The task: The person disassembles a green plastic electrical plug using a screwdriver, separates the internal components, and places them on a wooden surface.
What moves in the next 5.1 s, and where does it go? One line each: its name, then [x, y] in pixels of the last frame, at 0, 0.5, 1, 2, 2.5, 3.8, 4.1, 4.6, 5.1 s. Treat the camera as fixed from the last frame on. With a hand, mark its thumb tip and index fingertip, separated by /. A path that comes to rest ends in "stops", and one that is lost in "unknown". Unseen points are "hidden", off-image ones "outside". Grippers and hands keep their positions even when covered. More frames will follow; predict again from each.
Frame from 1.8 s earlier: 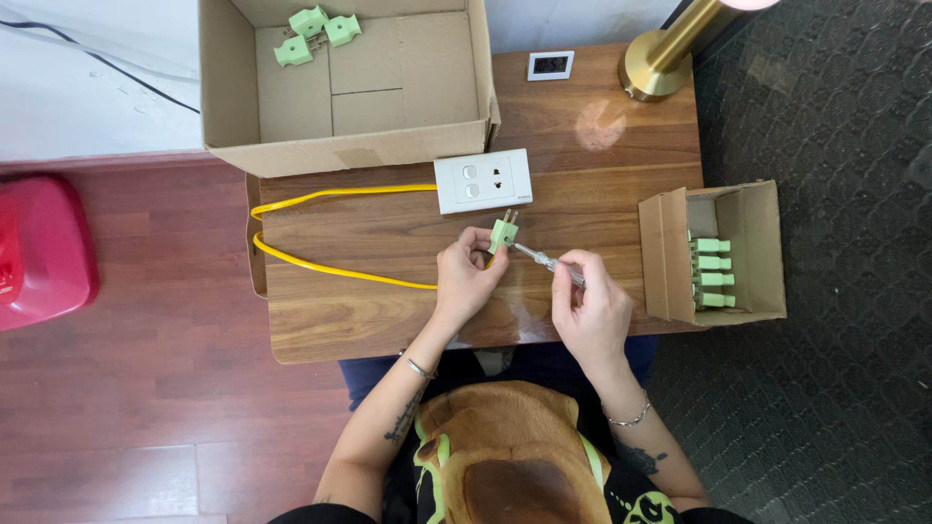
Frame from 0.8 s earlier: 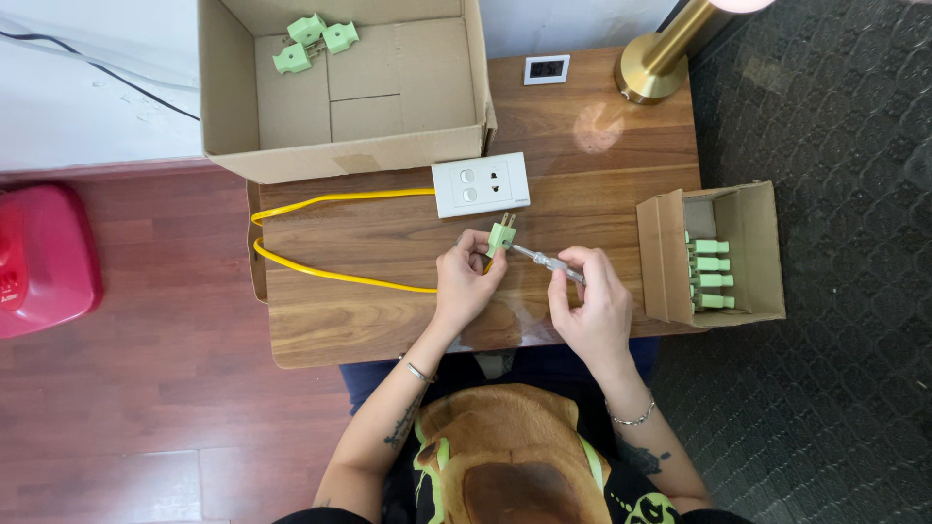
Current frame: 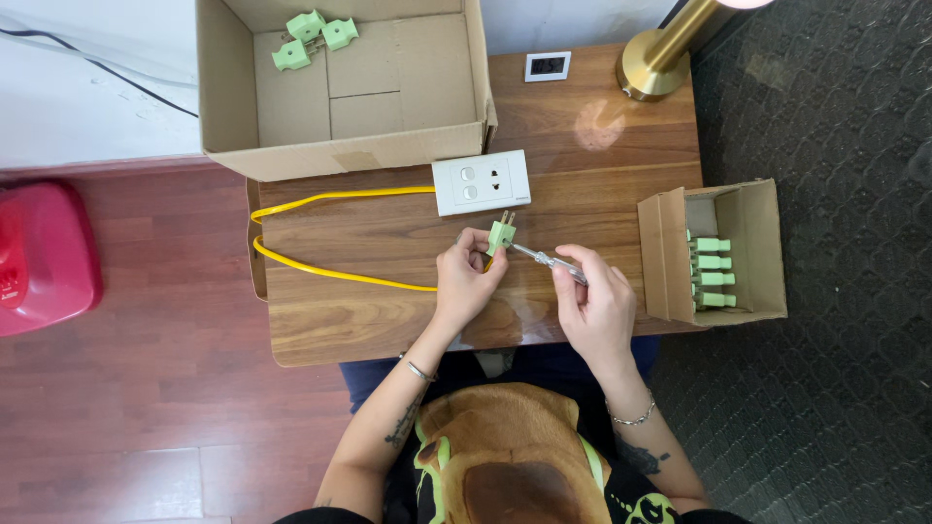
right hand: [558, 268]/[557, 252] [565, 263]/[565, 244] [563, 268]/[563, 243] [560, 262]/[558, 254] [559, 268]/[552, 244] [547, 268]/[554, 260] [548, 269]/[554, 263] [554, 257]/[570, 268] [563, 269]/[567, 264]

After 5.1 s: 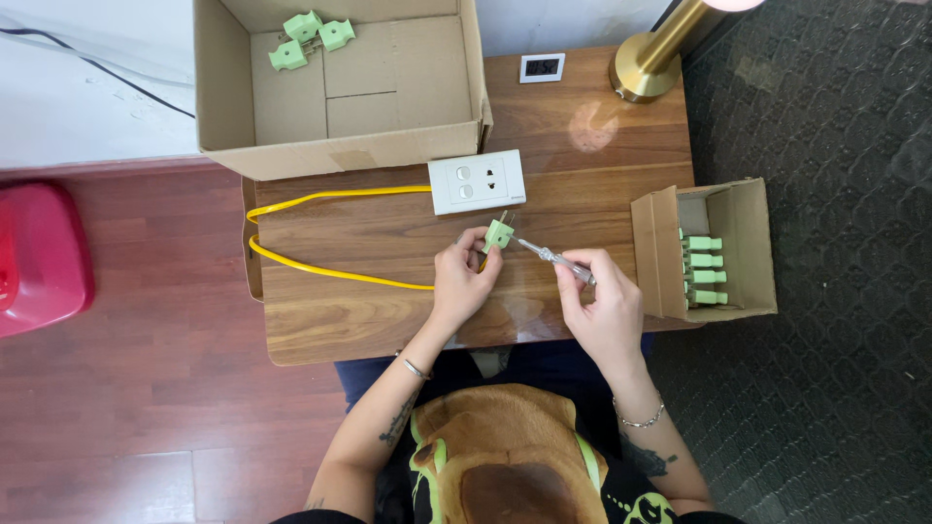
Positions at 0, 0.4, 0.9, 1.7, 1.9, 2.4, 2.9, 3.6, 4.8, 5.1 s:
green plug with yellow cord: [498, 234] [499, 233] [499, 233] [497, 233] [499, 234] [500, 233] [501, 235] [504, 236] [507, 173] [498, 165]
clear-handled tester screwdriver: [553, 258] [544, 262] [542, 263] [541, 254] [543, 255] [554, 257] [581, 207] stops
left hand: [493, 251]/[494, 235] [494, 251]/[495, 235] [495, 250]/[496, 233] [492, 250]/[492, 235] [492, 251]/[492, 235] [494, 251]/[493, 235] [499, 251]/[495, 238] [501, 251]/[497, 238] [482, 232]/[483, 220] [476, 201]/[448, 172]
right hand: [559, 266]/[563, 261] [545, 269]/[551, 264] [543, 269]/[549, 264] [544, 258]/[556, 258] [547, 255]/[561, 261] [560, 253]/[564, 262] [584, 219]/[597, 222] [574, 221]/[587, 222] [500, 181]/[499, 164] [488, 173]/[492, 157]

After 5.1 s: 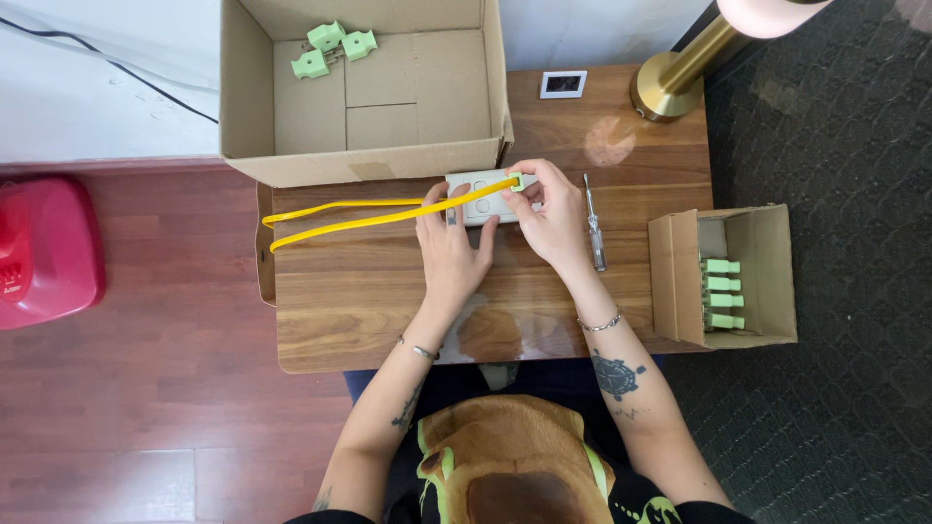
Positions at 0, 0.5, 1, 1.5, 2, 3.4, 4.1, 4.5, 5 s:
left hand: [493, 217]/[467, 187] [493, 212]/[468, 180] [495, 211]/[480, 182] [497, 212]/[482, 185] [495, 210]/[479, 187] [481, 201]/[456, 176] [473, 203]/[458, 180] [500, 210]/[471, 186] [503, 215]/[475, 188]

